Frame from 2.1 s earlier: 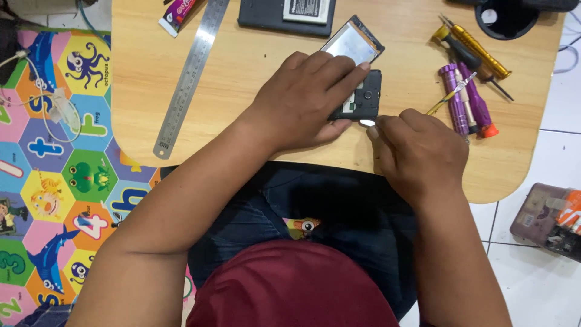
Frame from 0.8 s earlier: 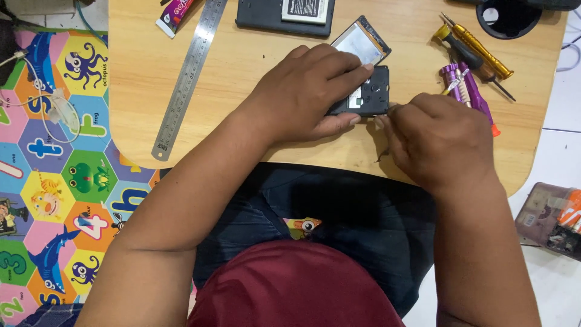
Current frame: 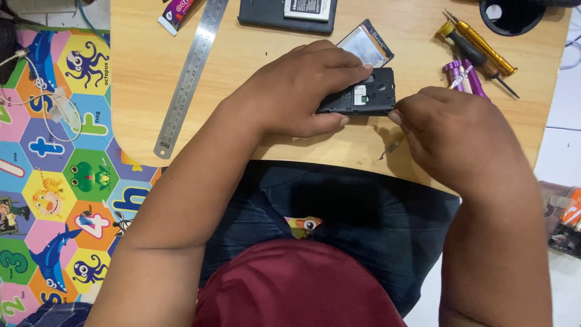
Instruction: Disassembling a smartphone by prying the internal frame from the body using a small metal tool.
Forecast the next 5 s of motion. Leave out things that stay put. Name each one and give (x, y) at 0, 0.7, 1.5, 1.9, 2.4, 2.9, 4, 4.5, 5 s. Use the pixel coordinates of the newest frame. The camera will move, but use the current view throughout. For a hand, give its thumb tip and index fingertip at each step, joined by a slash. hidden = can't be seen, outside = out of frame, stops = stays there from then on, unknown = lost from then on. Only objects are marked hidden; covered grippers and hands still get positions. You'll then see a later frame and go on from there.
small flat metal pry tool: (392, 112) (395, 107) (398, 102) (386, 112) (379, 114) hidden (380, 112) (395, 115) (409, 118)
left hand: (342, 120)/(371, 71) (346, 117)/(373, 80) (352, 116)/(374, 68) (354, 122)/(370, 71) (352, 123)/(370, 72) (349, 124)/(369, 74) (346, 117)/(345, 73) (346, 125)/(348, 72) (345, 127)/(351, 74)
right hand: (404, 117)/(407, 120) (404, 104)/(427, 118) (408, 105)/(426, 121) (395, 115)/(398, 118) (386, 115)/(399, 138) (389, 117)/(366, 106) (388, 115)/(393, 121) (403, 135)/(399, 126) (411, 136)/(416, 117)

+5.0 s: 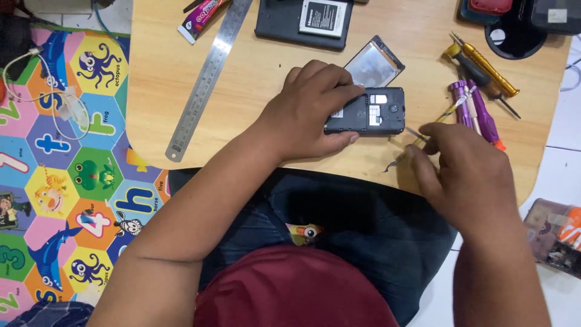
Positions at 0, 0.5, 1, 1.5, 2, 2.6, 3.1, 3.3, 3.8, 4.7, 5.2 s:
black smartphone body: (361, 112) (363, 114) (365, 112) (376, 111) (387, 111) (395, 109) (395, 100) (393, 95) (376, 100) stops
small flat metal pry tool: (416, 134) (397, 139) (401, 133) (406, 127) (404, 126) (391, 138) (387, 134) (388, 130) (384, 126) (381, 118) (378, 123)
left hand: (353, 139)/(362, 90) (354, 141)/(364, 95) (357, 138)/(365, 105) (365, 131)/(360, 122) (366, 133)/(361, 119) (376, 129)/(367, 127) (377, 125)/(369, 121) (378, 120)/(371, 117) (355, 138)/(366, 75) (356, 133)/(360, 97) (355, 136)/(360, 100)
right hand: (416, 151)/(422, 133) (405, 133)/(398, 115) (411, 118)/(403, 109) (425, 116)/(409, 106) (416, 132)/(410, 106) (409, 149)/(402, 143) (406, 145)/(397, 141) (403, 141)/(395, 138) (397, 138)/(391, 135) (391, 129)/(385, 132) (388, 145)/(390, 133)

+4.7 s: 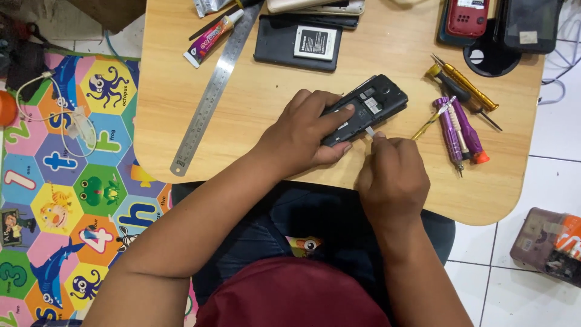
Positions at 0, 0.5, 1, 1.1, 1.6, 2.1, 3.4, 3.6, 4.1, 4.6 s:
silver display panel: (362, 88) (359, 89) (359, 91) (354, 144) stops
left hand: (349, 146)/(351, 112) (348, 149)/(351, 115) (350, 149)/(351, 115) (350, 149)/(350, 114) (349, 148)/(350, 115) (346, 151)/(351, 116) (338, 144)/(347, 117) (337, 146)/(346, 111) (341, 133)/(347, 110) (340, 133)/(346, 114)
right hand: (380, 141)/(375, 144) (379, 156)/(381, 145) (372, 148)/(377, 158) (372, 142)/(372, 153) (374, 149)/(379, 151) (394, 162)/(390, 153) (379, 146)/(388, 152) (379, 142)/(391, 147) (398, 146)/(398, 149) (401, 132)/(384, 115)

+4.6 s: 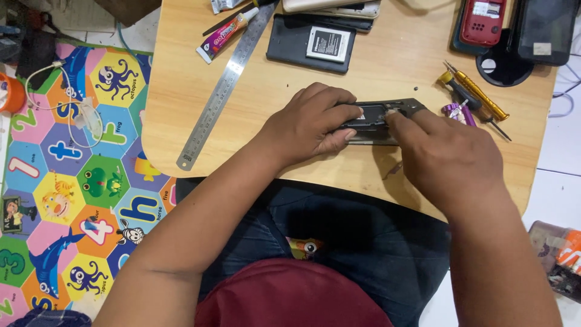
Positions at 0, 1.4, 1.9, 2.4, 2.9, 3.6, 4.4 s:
black smartphone body: (376, 118) (378, 116) (383, 123) (385, 123) (383, 131) (381, 129) (381, 125)
small flat metal pry tool: hidden (382, 134) (382, 136) (382, 137) (374, 145) (388, 148) (369, 145)
left hand: (350, 133)/(357, 114) (353, 137)/(361, 113) (357, 135)/(363, 119) (357, 142)/(366, 119) (340, 137)/(369, 119) (342, 127)/(369, 117) (359, 121)/(363, 120)
right hand: (411, 135)/(395, 117) (392, 147)/(386, 148) (386, 147)/(388, 155) (391, 145)/(390, 151) (389, 162)/(385, 163) (404, 167)/(404, 164) (381, 160)/(380, 158)

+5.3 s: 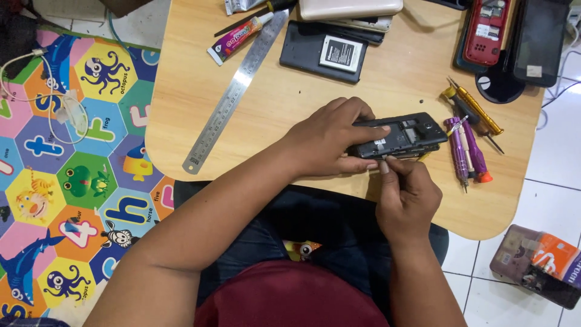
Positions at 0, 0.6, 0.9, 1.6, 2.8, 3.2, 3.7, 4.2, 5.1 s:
black smartphone body: (398, 136) (395, 140) (394, 138) (398, 135) (392, 142) (392, 136) (366, 127) (370, 135) (363, 160)
small flat metal pry tool: (384, 159) (379, 169) (374, 170) (381, 165) (425, 162) (432, 161) (400, 163) (394, 166) hidden
left hand: (372, 168)/(386, 134) (367, 182)/(381, 142) (361, 179)/(377, 141) (370, 183)/(378, 138) (359, 166)/(376, 147) (356, 153)/(367, 144) (394, 163)/(407, 138) (377, 169)/(389, 117) (343, 195)/(394, 167)
right hand: (389, 162)/(391, 162) (382, 181)/(383, 178) (375, 176)/(377, 183) (385, 169)/(385, 167) (429, 175)/(430, 166) (434, 165)/(434, 153) (400, 174)/(404, 154) (400, 178)/(399, 157) (381, 187)/(386, 176)

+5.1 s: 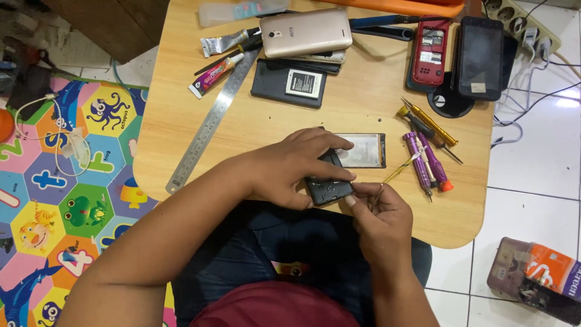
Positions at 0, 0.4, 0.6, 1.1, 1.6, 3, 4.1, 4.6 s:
black smartphone body: (324, 173) (318, 160) (317, 161) (318, 161) (320, 163) (323, 160) (321, 152) (317, 147)
small flat metal pry tool: hidden hidden hidden hidden (333, 199) (338, 180) (339, 164) (322, 164)
left hand: (308, 206)/(352, 178) (309, 203)/(314, 178) (309, 194)/(313, 177) (303, 191)/(307, 174) (304, 193)/(310, 178) (309, 191)/(315, 175) (304, 181)/(311, 165) (314, 186)/(308, 148)
right hand: (348, 198)/(353, 188) (334, 199)/(341, 195) (331, 200)/(339, 200) (351, 223)/(343, 202) (345, 209)/(341, 197) (348, 189)/(344, 177) (357, 180)/(344, 154) (328, 184)/(329, 159)

